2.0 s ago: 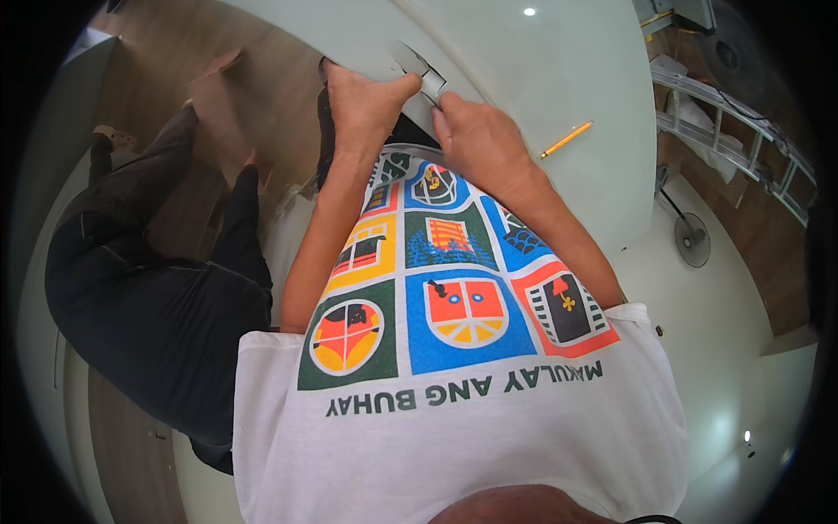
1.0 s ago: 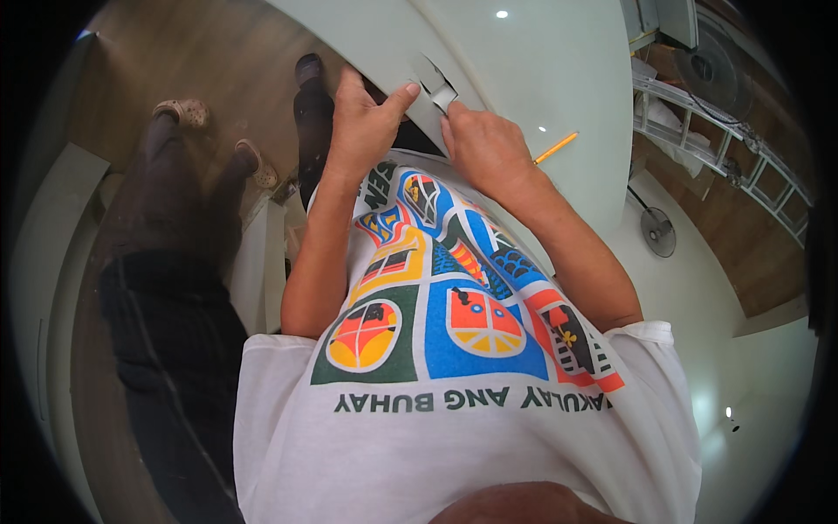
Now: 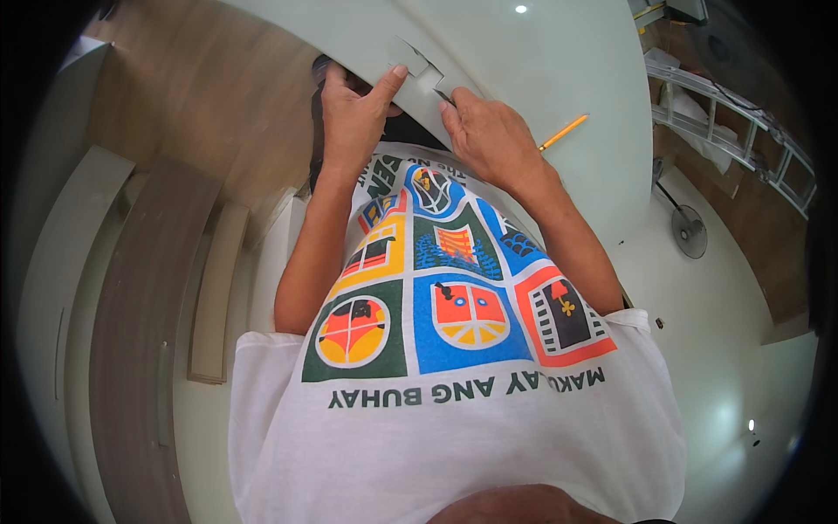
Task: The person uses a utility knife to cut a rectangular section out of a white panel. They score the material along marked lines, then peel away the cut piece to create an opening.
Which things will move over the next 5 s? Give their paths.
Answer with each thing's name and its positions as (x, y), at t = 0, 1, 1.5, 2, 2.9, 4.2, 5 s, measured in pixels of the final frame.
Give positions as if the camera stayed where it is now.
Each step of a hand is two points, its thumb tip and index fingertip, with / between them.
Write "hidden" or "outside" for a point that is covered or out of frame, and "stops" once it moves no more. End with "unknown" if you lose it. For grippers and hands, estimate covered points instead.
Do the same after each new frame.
yellow and black utility knife: (452, 103) (453, 103) (463, 101) (459, 92) (506, 116) (441, 96) (412, 111)
left hand: (402, 69)/(376, 59) (423, 73)/(402, 62) (434, 76)/(412, 59) (440, 75)/(417, 58) (574, 423)/(580, 402) (293, 57)/(297, 31) (301, 69)/(303, 45)
right hand: (441, 108)/(460, 117) (447, 112)/(466, 116) (458, 108)/(475, 117) (462, 106)/(478, 114) (513, 80)/(506, 92) (434, 83)/(430, 54) (388, 124)/(395, 90)

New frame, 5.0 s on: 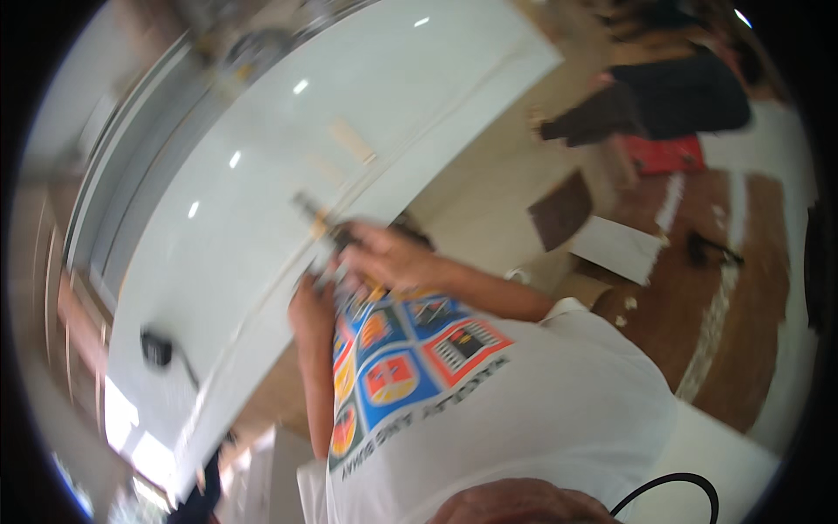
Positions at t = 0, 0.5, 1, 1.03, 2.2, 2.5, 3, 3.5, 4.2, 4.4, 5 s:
yellow and black utility knife: (340, 237) (332, 236) (326, 246) (327, 245) (360, 274) (373, 290) (374, 285) (374, 277) (363, 274) (365, 259) (370, 271)
left hand: (328, 284)/(314, 279) (308, 291)/(305, 290) (302, 327)/(299, 328) (302, 327)/(298, 328) (319, 325)/(308, 351) (327, 319)/(323, 331) (333, 318)/(324, 328) (331, 313)/(323, 322) stops
right hand: (343, 254)/(328, 245) (335, 254)/(326, 247) (335, 257)/(327, 253) (336, 256)/(327, 252) (364, 281)/(360, 270) (383, 295)/(372, 283) (381, 292)/(374, 279) (378, 283)/(371, 268) (367, 280)/(366, 264) (366, 272)/(369, 255) (373, 277)/(372, 262)

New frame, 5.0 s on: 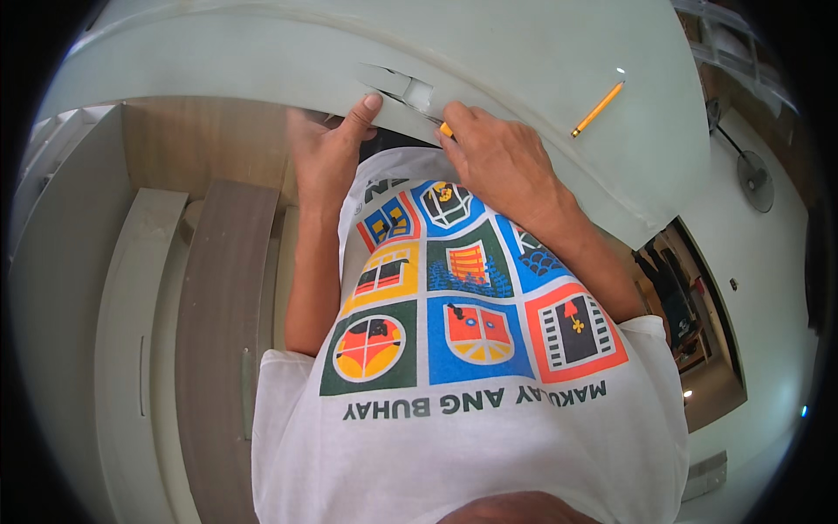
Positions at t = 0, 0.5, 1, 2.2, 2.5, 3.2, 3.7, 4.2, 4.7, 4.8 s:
yellow and black utility knife: (449, 132) (439, 141) (447, 135) (441, 137) (437, 129) (483, 125) (468, 119) (453, 115) (516, 159) (517, 165)
left hand: (378, 96)/(343, 80) (373, 96)/(340, 82) (380, 97)/(346, 83) (373, 95)/(344, 83) (377, 96)/(346, 82) (368, 111)/(336, 106) (374, 117)/(383, 107) (381, 95)/(372, 89) (471, 137)/(480, 120) (473, 143)/(483, 126)
right hand: (442, 139)/(461, 131) (444, 149)/(458, 143) (439, 142)/(455, 136) (453, 145)/(462, 141) (459, 145)/(462, 138) (460, 127)/(477, 121) (437, 115)/(462, 122) (438, 109)/(445, 112) (511, 151)/(510, 170) (514, 157)/(514, 177)

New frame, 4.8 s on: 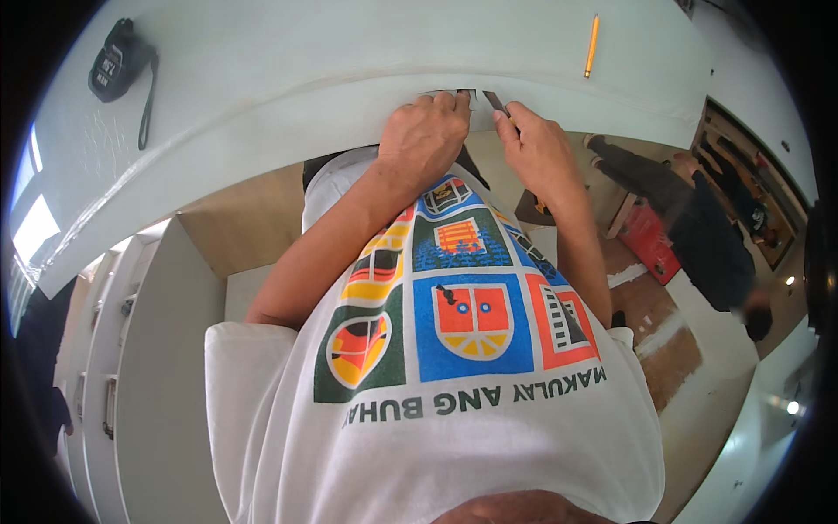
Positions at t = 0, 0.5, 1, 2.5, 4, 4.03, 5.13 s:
yellow and black utility knife: (508, 121) (510, 113) (527, 111) (457, 57) (367, 24) (369, 25) (384, 21)
left hand: (456, 121)/(458, 99) (466, 111)/(472, 92) (462, 112)/(465, 103) (368, 53)/(384, 53) (317, 40)/(269, 77) (317, 40)/(270, 75) (345, 22)/(288, 69)
right hand: (498, 114)/(512, 133) (506, 116)/(514, 124) (516, 106)/(525, 118) (427, 47)/(440, 48) (379, 25)/(384, 19) (381, 27)/(384, 21) (401, 17)/(401, 14)

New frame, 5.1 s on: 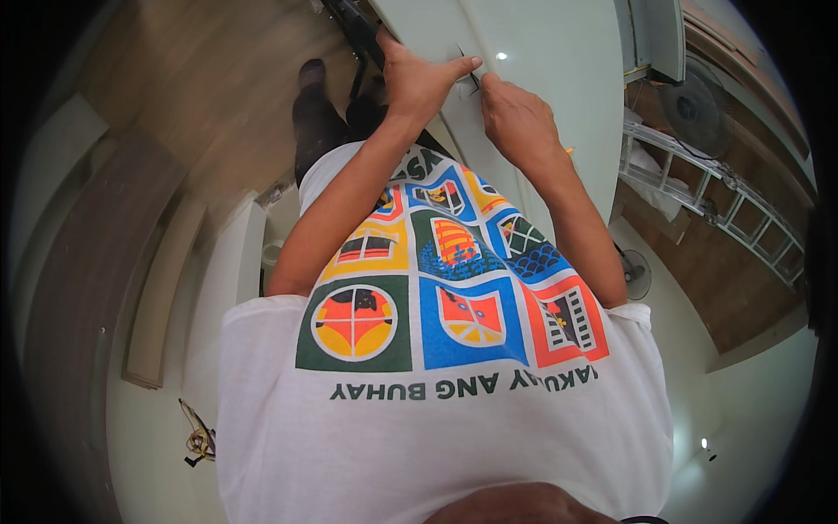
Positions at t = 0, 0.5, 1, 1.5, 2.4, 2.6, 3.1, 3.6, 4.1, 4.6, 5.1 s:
yellow and black utility knife: (482, 89) (497, 97) (482, 99) (478, 97) (473, 107) (478, 104) (480, 103) (474, 104) (476, 101) (479, 92) (483, 95)
left hand: (473, 62)/(405, 26) (475, 66)/(412, 26) (457, 58)/(404, 24) (455, 59)/(409, 26) (464, 73)/(404, 37) (466, 72)/(404, 36) (467, 73)/(409, 38) (468, 79)/(400, 41) (469, 75)/(404, 39) (473, 69)/(406, 30) (475, 71)/(409, 39)
right hand: (492, 100)/(493, 99) (492, 107)/(501, 109) (477, 106)/(490, 114) (473, 106)/(485, 110) (474, 117)/(485, 120) (477, 115)/(488, 119) (479, 119)/(487, 122) (478, 123)/(485, 124) (481, 116)/(486, 120) (487, 112)/(488, 112) (484, 109)/(492, 115)

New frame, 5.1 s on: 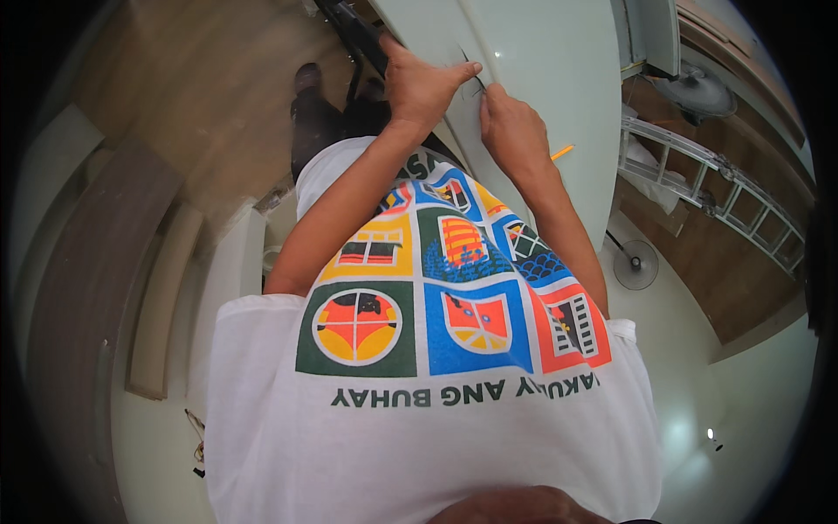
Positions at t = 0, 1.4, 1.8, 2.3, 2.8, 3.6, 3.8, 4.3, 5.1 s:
yellow and black utility knife: (484, 89) (476, 89) (463, 98) (449, 123) (477, 147) (471, 146) (479, 144) (478, 151) (484, 154)
left hand: (477, 65)/(408, 33) (472, 69)/(408, 37) (453, 56)/(391, 20) (364, 59)/(338, 56) (476, 117)/(461, 94) (470, 126)/(467, 112) (475, 126)/(476, 119) (470, 139)/(479, 139) (476, 142)/(483, 141)
right hand: (486, 103)/(494, 109) (486, 108)/(487, 110) (465, 98)/(469, 102) (454, 99)/(449, 118) (476, 141)/(463, 154) (470, 146)/(458, 157) (473, 147)/(464, 157) (464, 160)/(463, 165) (476, 165)/(470, 171)

